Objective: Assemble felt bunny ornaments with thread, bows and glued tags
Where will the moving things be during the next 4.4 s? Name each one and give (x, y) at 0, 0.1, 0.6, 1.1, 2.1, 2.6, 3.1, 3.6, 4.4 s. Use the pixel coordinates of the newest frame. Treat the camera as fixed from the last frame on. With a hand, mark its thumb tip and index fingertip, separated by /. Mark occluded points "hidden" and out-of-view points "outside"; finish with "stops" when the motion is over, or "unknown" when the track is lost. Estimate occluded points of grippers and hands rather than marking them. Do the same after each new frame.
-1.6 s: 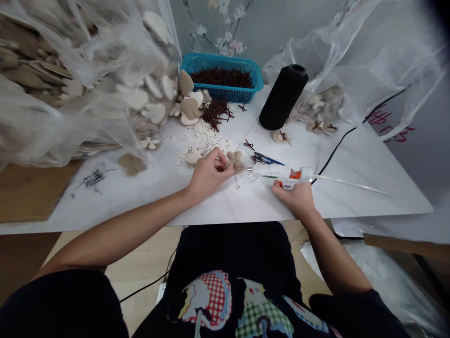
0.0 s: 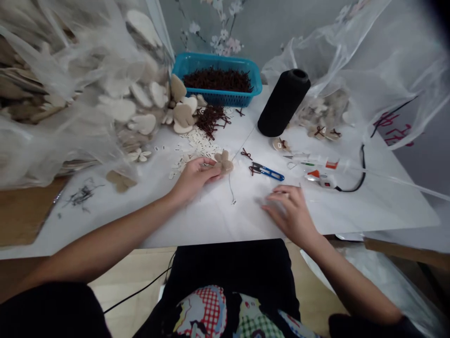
beige felt bunny: (224, 163) (222, 164) (224, 170) (226, 174) (229, 174) (221, 172) (222, 174) (225, 175) (229, 182)
brown cord bow: (253, 170) (253, 170) (253, 170) (253, 170) (253, 170) (253, 170) (249, 171) (245, 175) (245, 181)
brown cord bow: (246, 153) (246, 153) (246, 153) (246, 153) (246, 153) (242, 154) (231, 151) stops
small white label tag: (234, 202) (234, 202) (233, 191) (231, 180) (230, 181) (224, 178) (224, 182) (226, 184) (227, 191)
left hand: (222, 170)/(215, 167) (222, 169)/(214, 168) (221, 175)/(214, 173) (223, 178)/(216, 180) (223, 179)/(217, 181) (216, 173)/(208, 177) (215, 178)/(209, 180) (217, 178)/(211, 180) (221, 181)/(218, 185)
right hand: (269, 205)/(271, 202) (247, 205)/(243, 204) (236, 224)/(235, 228) (235, 176)/(232, 178) (226, 179)/(245, 156) (246, 156)/(243, 156) (249, 164)/(247, 162) (250, 174)/(247, 175) (248, 177)/(246, 181)

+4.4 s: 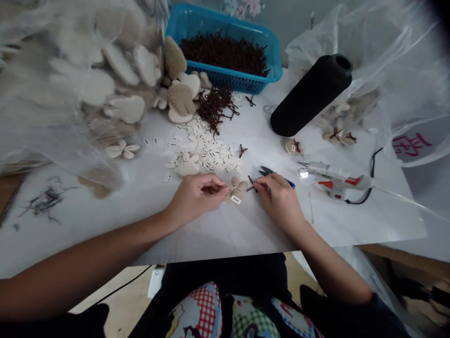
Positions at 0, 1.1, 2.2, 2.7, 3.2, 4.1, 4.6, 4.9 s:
white hot glue gun: (337, 181) (337, 181) (337, 181) (337, 185) (351, 191) (306, 188) (302, 191) (302, 191)
beige felt bunny: (238, 189) (236, 200) (316, 129) stops
beige felt bunny: (98, 183) (98, 183) (98, 183) (90, 181) (155, 179) (248, 176) stops
brown cord bow: (252, 184) (236, 194) hidden (317, 128) stops
small white label tag: (236, 200) (234, 206) hidden hidden hidden (325, 122) stops
left hand: (230, 190)/(226, 193) (228, 194)/(233, 195) (204, 177)/(204, 173) (90, 189)/(100, 180) unknown
right hand: (259, 184)/(256, 187) (242, 197)/(236, 201) unknown

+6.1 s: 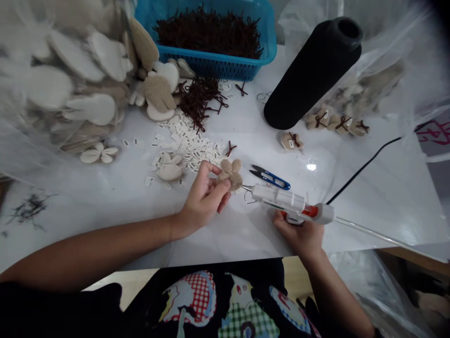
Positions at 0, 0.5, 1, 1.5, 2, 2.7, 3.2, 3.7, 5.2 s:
white hot glue gun: (294, 205) (299, 206) (333, 174) (335, 179) stops
beige felt bunny: (231, 174) (224, 172) (251, 224) (175, 175) (125, 152) (172, 175) (179, 183) (179, 186) (188, 199)
small white label tag: hidden hidden hidden hidden hidden (208, 175) (214, 179) (187, 196) (187, 208)
left hand: (230, 178)/(218, 177) (228, 178)/(212, 177) (248, 220)/(236, 218) (178, 180)/(163, 175) (137, 161)/(126, 159) (175, 180)/(170, 176) (186, 192)/(171, 192) (187, 193)/(174, 195) (191, 199)/(186, 202)
right hand: (278, 211)/(283, 219) (284, 209)/(291, 215) (315, 179)/(328, 186) (250, 200)/(248, 194) (202, 168)/(196, 169) (213, 183)/(216, 184) (221, 181)/(218, 185) (196, 193)/(192, 199) (227, 154)/(227, 148)

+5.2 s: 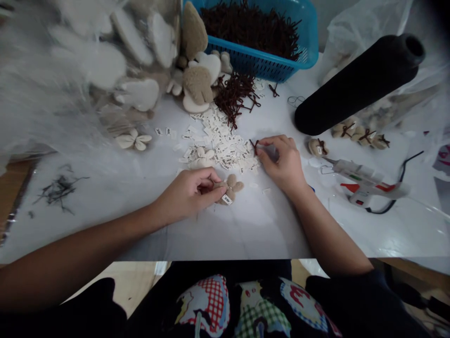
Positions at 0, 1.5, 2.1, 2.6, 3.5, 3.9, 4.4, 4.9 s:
beige felt bunny: (230, 190) (227, 206) (226, 198) stops
brown cord bow: (255, 146) (238, 181) (235, 189) (234, 199) (233, 208) (231, 201) (233, 200) (230, 175)
small white label tag: (227, 199) (220, 215) (220, 205) stops
left hand: (229, 191)/(220, 193) (225, 203)/(218, 209) (228, 193)/(230, 180) (225, 213)/(230, 208) (223, 209)/(232, 212) (228, 212)/(229, 204) (216, 197)/(229, 204) (219, 173)/(222, 176)
right hand: (260, 150)/(259, 144) (241, 185)/(236, 181) (243, 197)/(237, 196) (235, 213)/(232, 190) (232, 209)/(233, 203) (235, 204)/(238, 202) (234, 201)/(237, 199) (235, 172)/(235, 171)

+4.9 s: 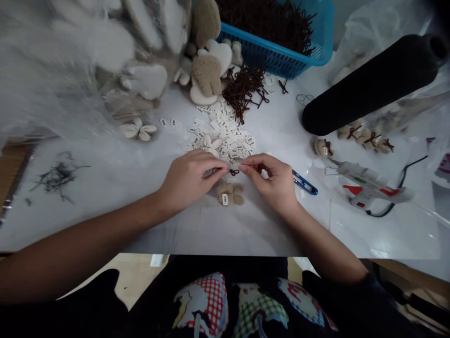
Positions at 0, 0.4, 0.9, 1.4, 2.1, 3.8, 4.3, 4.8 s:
beige felt bunny: (230, 194) (230, 194) (230, 194) (228, 195) (228, 195) hidden (284, 215) (274, 205)
brown cord bow: (234, 171) (228, 171) (228, 169) (242, 185) (231, 197) hidden hidden hidden
left hand: (225, 168)/(227, 171) (223, 169)/(224, 174) (223, 169)/(224, 175) (232, 202)/(223, 188) (232, 202)/(228, 186) (265, 200)/(248, 183) (303, 180)/(290, 179) (269, 194)/(270, 204)
right hand: (241, 167)/(241, 167) (233, 171)/(230, 176) (233, 170)/(228, 175) (249, 184)/(247, 189) (239, 195)/(235, 204) (267, 199)/(290, 221) unknown

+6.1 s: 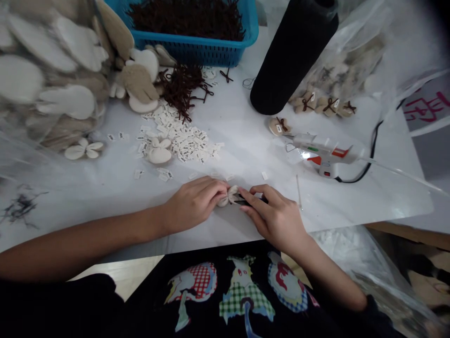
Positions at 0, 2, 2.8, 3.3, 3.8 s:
beige felt bunny: (229, 195) (226, 206) (223, 176) (219, 176) (227, 178)
blue thread snips: (252, 199) (266, 184) (279, 170) stops
left hand: (222, 195)/(235, 199) (1, 226)/outside (221, 172)/(222, 173) (215, 168)/(214, 170) (215, 185)/(220, 180)
right hand: (245, 207)/(237, 190) (268, 187)/(266, 169) (232, 191)/(224, 170) (222, 172)/(217, 173) (229, 174)/(226, 172)

